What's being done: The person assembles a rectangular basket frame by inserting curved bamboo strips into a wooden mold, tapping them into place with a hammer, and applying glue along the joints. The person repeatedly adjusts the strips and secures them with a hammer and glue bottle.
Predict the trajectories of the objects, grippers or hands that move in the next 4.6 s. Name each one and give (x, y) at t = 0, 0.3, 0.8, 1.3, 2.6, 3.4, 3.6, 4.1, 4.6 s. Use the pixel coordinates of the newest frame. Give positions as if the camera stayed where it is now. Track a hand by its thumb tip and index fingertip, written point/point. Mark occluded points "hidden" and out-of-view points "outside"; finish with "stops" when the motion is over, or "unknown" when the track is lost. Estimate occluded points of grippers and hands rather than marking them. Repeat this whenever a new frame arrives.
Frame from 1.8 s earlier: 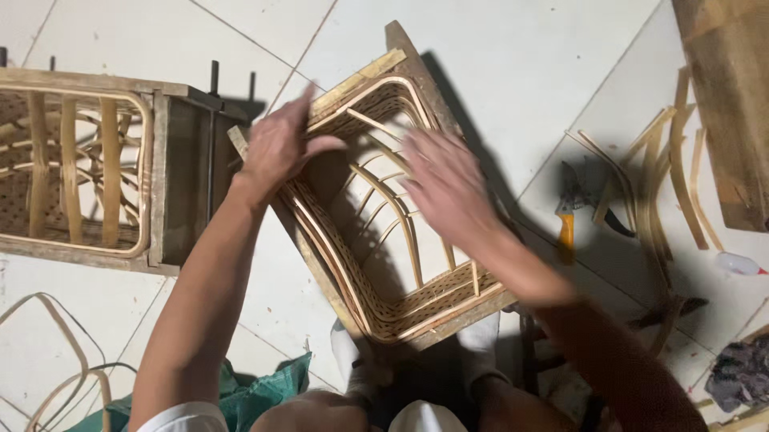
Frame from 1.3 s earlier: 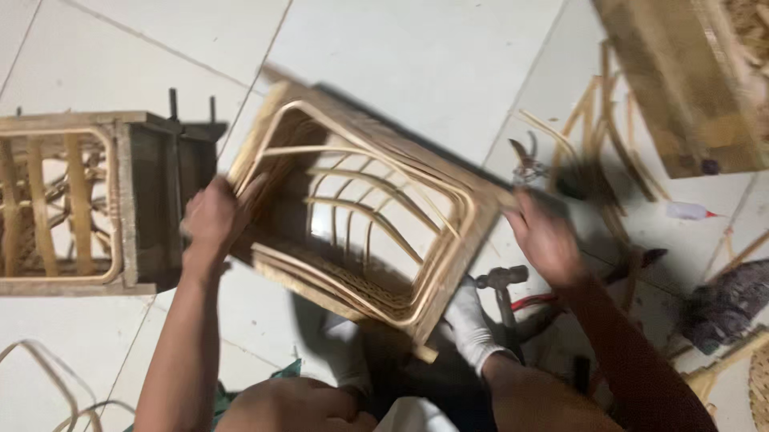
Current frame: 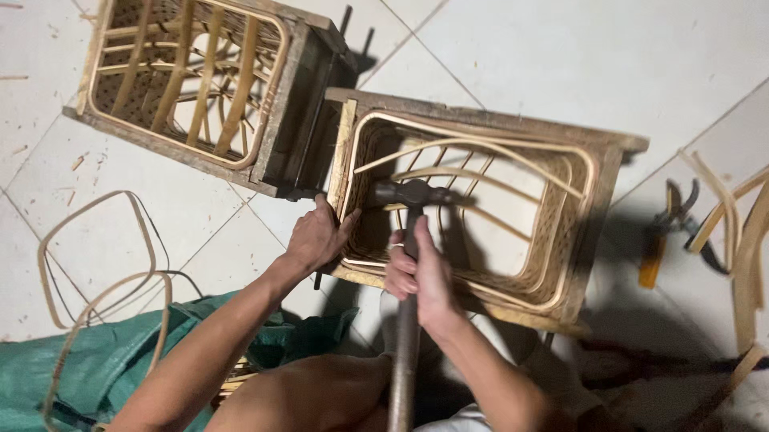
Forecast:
wooden mold with woven basket: (469, 210) (467, 214) (475, 207) (473, 200) (467, 204) (409, 204) (409, 205) (446, 206) (429, 217)
hammer: (411, 252) (385, 249) (400, 233) (416, 127) (433, 216) (622, 329) (572, 349) (611, 302) (597, 321)
left hand: (358, 214)/(322, 204) (350, 221)/(321, 207) (364, 202)/(326, 178) (369, 173)/(335, 154) (380, 207)/(328, 165) (437, 311)/(441, 284) (441, 311)/(441, 287) (532, 191)/(527, 155) (538, 168)/(538, 127)
right hand: (424, 220)/(393, 249) (391, 214)/(364, 240) (406, 203)/(383, 232) (400, 110)/(408, 131) (430, 220)/(433, 207) (601, 330)/(606, 310) (570, 363)/(575, 339) (598, 299)/(612, 283) (641, 340)/(664, 331)

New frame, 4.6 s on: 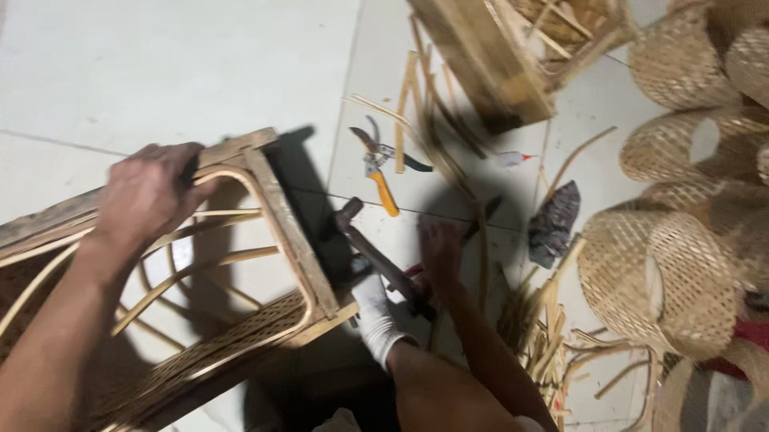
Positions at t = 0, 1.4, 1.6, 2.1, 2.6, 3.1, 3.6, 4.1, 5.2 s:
wooden mold with woven basket: (156, 300) (155, 303) (161, 301) (164, 297) (165, 303) (161, 303) (144, 308) (136, 301) (181, 278)
red and black pliers: (427, 266) (427, 266) (427, 266) (435, 249) (272, 225) (278, 228) (257, 234) (283, 240) (412, 243)
left hand: (222, 185)/(197, 148) (251, 168)/(211, 139) (254, 169)/(216, 120) (258, 167)/(221, 115) (261, 169)/(234, 111) (265, 171)/(233, 111) (262, 174)/(221, 152) (235, 189)/(180, 179) (17, 319)/outside
right hand: (418, 238)/(424, 221) (417, 263)/(438, 225) (428, 271)/(446, 244) (433, 271)/(424, 271) (273, 246)/(263, 235) (270, 234)/(274, 238) (261, 249)/(247, 244) (307, 268)/(287, 269) (405, 86)/(404, 84)

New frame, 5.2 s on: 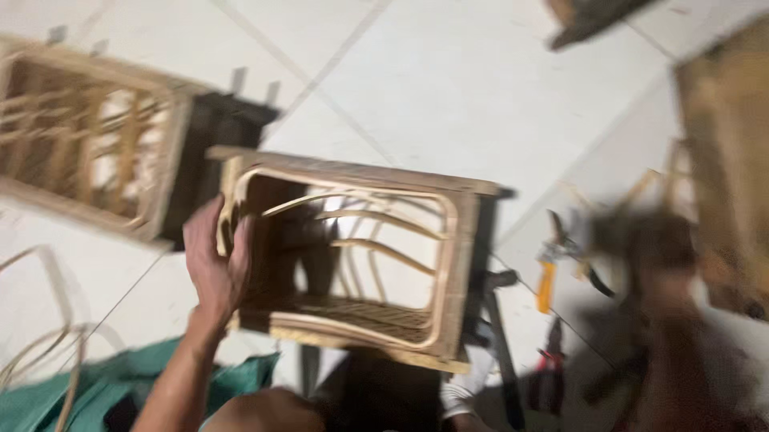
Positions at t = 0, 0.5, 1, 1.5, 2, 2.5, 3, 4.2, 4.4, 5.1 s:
wooden mold with woven basket: (348, 258) (350, 250) (344, 251) (355, 247) (347, 256) (324, 265) (353, 253) (357, 244) (363, 245) (341, 265)
long curved bamboo strip: hidden (435, 172) (321, 224) (343, 228) (346, 239) (343, 221) stops
long curved bamboo strip: hidden hidden hidden hidden hidden hidden (706, 98) (356, 253) (360, 254) (348, 248)
left hand: (260, 225)/(229, 197) (249, 252)/(234, 244) (246, 262)/(229, 249) (257, 252)/(225, 235) (252, 290)/(246, 239) (243, 270)/(212, 255) (248, 272)/(223, 254) (253, 266)/(242, 241) (256, 274)/(253, 245) (247, 298)/(204, 273)
right hand: (644, 216)/(644, 212) (397, 191)/(385, 161) (248, 229)/(234, 213) (280, 234)/(273, 226) (272, 248)/(265, 246) (630, 126)/(645, 112) (694, 103)/(718, 60) (292, 253)/(285, 247) (289, 254)/(281, 248) (353, 266)/(347, 236)

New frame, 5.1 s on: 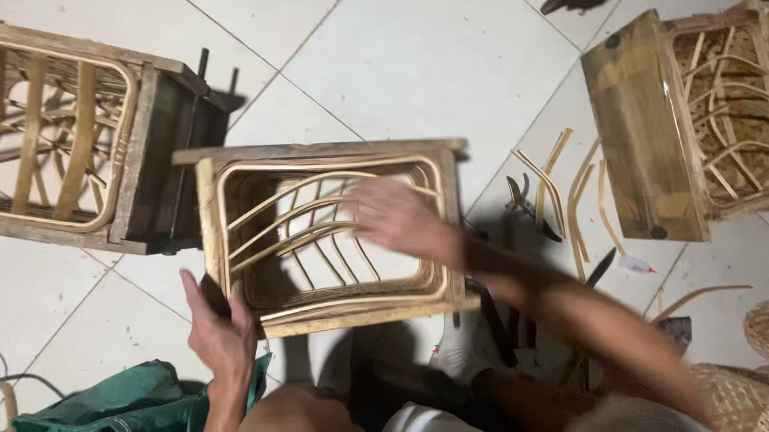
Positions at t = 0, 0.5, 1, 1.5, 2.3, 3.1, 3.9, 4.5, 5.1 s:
wooden mold with woven basket: (330, 240) (343, 235) (344, 236) (341, 235) (341, 241) (311, 237) (314, 235) (311, 242) (328, 225)
short curved bamboo strip: hidden hidden hidden hidden hidden hidden (569, 176) (439, 202) (429, 209)
left hand: (238, 286)/(185, 266) (289, 172)/(286, 127) (310, 176)/(282, 157) (312, 176)/(284, 154) (318, 177)/(300, 158) (353, 173)/(309, 151) (394, 159)/(351, 152) (384, 324)/(381, 294) (401, 260)/(404, 228)
right hand: (348, 235)/(341, 206) (387, 197)/(383, 180) (352, 184)/(358, 177) (352, 179)/(359, 178) (354, 158)/(347, 168) (385, 168)/(387, 130) (567, 147)/(562, 141) (431, 163)/(431, 142) (408, 175)/(407, 154)

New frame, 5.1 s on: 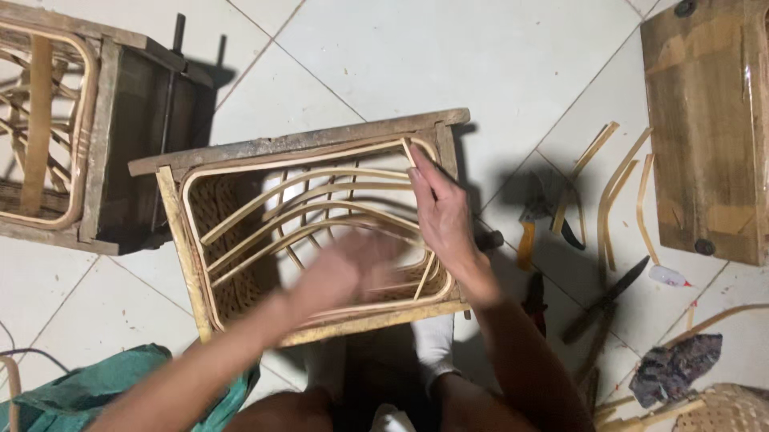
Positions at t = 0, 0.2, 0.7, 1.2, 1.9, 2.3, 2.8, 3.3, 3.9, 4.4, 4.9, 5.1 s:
wooden mold with woven basket: (315, 234) (318, 236) (314, 235) (297, 235) (328, 232) (331, 228) (333, 229) (328, 233) (299, 227) (301, 226) (330, 228) (334, 231)
hammer: (495, 264) (495, 264) (495, 264) (495, 264) (495, 264) (495, 264) (495, 264) (495, 264) (495, 264) (501, 292) (486, 240) (380, 175)
short curved bamboo strip: hidden hidden hidden (585, 189) (467, 202) (391, 216) (399, 219) (390, 227) (385, 222) stops
left hand: (397, 277)/(403, 239) (389, 152)/(353, 108) (383, 152)/(344, 135) (368, 159)/(321, 149) (325, 158)/(280, 146) (354, 338)/(343, 298) (348, 331)/(343, 309) (350, 159)/(308, 138) (329, 166)/(284, 150) (310, 163)/(286, 142) (335, 154)/(306, 131) (338, 155)/(310, 130)
right hand: (414, 173)/(414, 147) (412, 177)/(412, 153) (402, 177)/(398, 155) (598, 118)/(600, 131) (473, 153)/(481, 125) (379, 172)/(385, 142) (389, 177)/(390, 150) (365, 180)/(363, 155) (543, 260)/(557, 255) (476, 293)/(491, 278) (488, 243)/(485, 222) (398, 171)/(394, 155)

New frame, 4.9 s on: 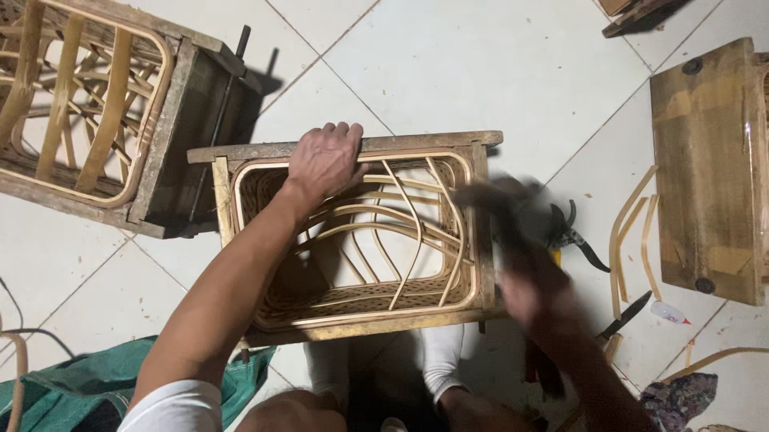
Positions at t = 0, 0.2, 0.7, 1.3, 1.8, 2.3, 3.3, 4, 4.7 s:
wooden mold with woven basket: (354, 238) (359, 240) (345, 243) (371, 227) (373, 224) (378, 216) (349, 234) (331, 231) (329, 233)
hammer: (514, 258) (428, 187) (502, 191) (415, 160) (260, 172) (257, 246) (483, 367) (520, 338) (526, 381)
left hand: (368, 168)/(344, 144) (371, 169)/(349, 143) (382, 165)/(348, 142) (392, 163)/(354, 132) (394, 164)/(362, 128) (272, 278)/(247, 273) (340, 345)/(333, 300) (366, 331)/(357, 293) (367, 333)/(355, 299)
right hand: (507, 264)/(504, 245) (436, 188)/(430, 173) (507, 191)/(502, 177) (430, 166)/(426, 150) (285, 178)/(278, 158) (275, 248)/(266, 220) (485, 376)/(480, 340) (504, 345)/(509, 316) (503, 383)/(510, 362)

